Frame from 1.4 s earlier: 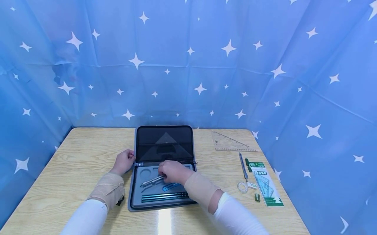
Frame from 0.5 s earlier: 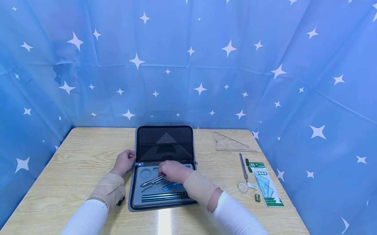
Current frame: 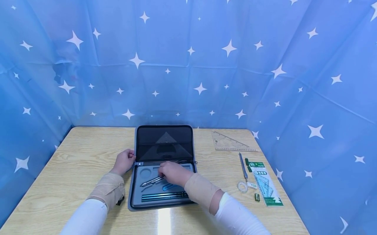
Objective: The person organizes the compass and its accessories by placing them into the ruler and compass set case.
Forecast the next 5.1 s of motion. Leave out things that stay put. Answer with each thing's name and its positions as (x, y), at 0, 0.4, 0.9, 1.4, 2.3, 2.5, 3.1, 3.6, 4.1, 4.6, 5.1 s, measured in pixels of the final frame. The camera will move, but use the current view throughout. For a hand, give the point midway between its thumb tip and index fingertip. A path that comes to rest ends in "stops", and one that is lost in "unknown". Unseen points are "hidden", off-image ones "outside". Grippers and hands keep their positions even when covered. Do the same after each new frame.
slim silver drafting pen: (243, 167) (243, 167) (243, 167) (243, 167) (243, 167) (243, 167) (237, 159) (236, 160) (228, 154) (197, 152) (171, 166)
right hand: (166, 178) (167, 177) (167, 177) (169, 175) (244, 161) (247, 163) (246, 165) (243, 167) (234, 161) (207, 157) (183, 169)

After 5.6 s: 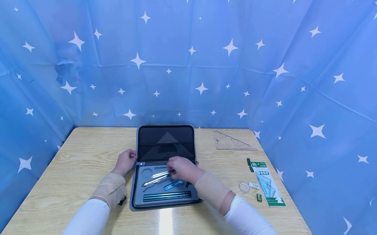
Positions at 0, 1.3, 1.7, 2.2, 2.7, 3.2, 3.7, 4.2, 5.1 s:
slim silver drafting pen: (166, 172) (159, 184) (161, 184) (162, 184) (159, 185) stops
clear tape roll: (244, 187) (244, 187) (244, 187) (244, 187) (244, 187) (244, 186) (243, 184) (241, 182) (185, 165)
right hand: (175, 174) (167, 182) (167, 183) (169, 184) (195, 173) (235, 180) (245, 186) (242, 184) (188, 166)

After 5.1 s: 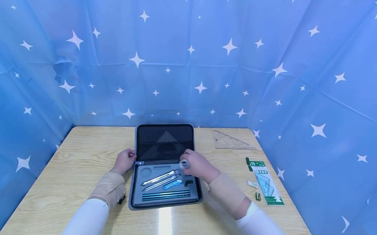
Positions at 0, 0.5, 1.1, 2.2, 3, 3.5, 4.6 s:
clear tape roll: (184, 164) (157, 164) (145, 167) (145, 172) stops
right hand: (187, 165) (160, 165) (148, 170) (147, 176) (150, 176) (149, 177) (220, 170)

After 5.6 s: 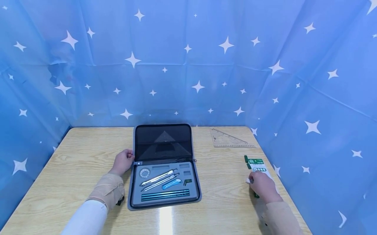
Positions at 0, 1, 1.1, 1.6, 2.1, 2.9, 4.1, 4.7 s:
white eraser: (249, 181) (209, 164) (206, 164) (193, 163) (184, 164) stops
right hand: (255, 182) (214, 167) (212, 166) (199, 165) (191, 165) (187, 167) (189, 168) (190, 170)

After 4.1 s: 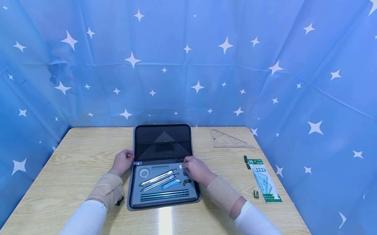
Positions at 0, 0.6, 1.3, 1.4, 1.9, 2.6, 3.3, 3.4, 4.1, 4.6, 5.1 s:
green pencil sharpener: (256, 194) (256, 194) (256, 194) (256, 194) (251, 191) (234, 176) (204, 171) (201, 171) (191, 170) (186, 173) (185, 173)
right hand: (189, 168) (190, 171) (254, 189) (259, 195) (257, 196) (237, 178) (208, 173) (205, 173) (195, 171) (191, 173) (190, 173)

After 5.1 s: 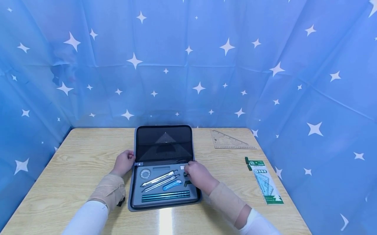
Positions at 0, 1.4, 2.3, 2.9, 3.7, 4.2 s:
slim green lead case: (247, 160) (247, 160) hidden hidden hidden (229, 149)
right hand: (191, 174) (196, 170) (247, 158) (248, 156) (248, 153) (234, 150)

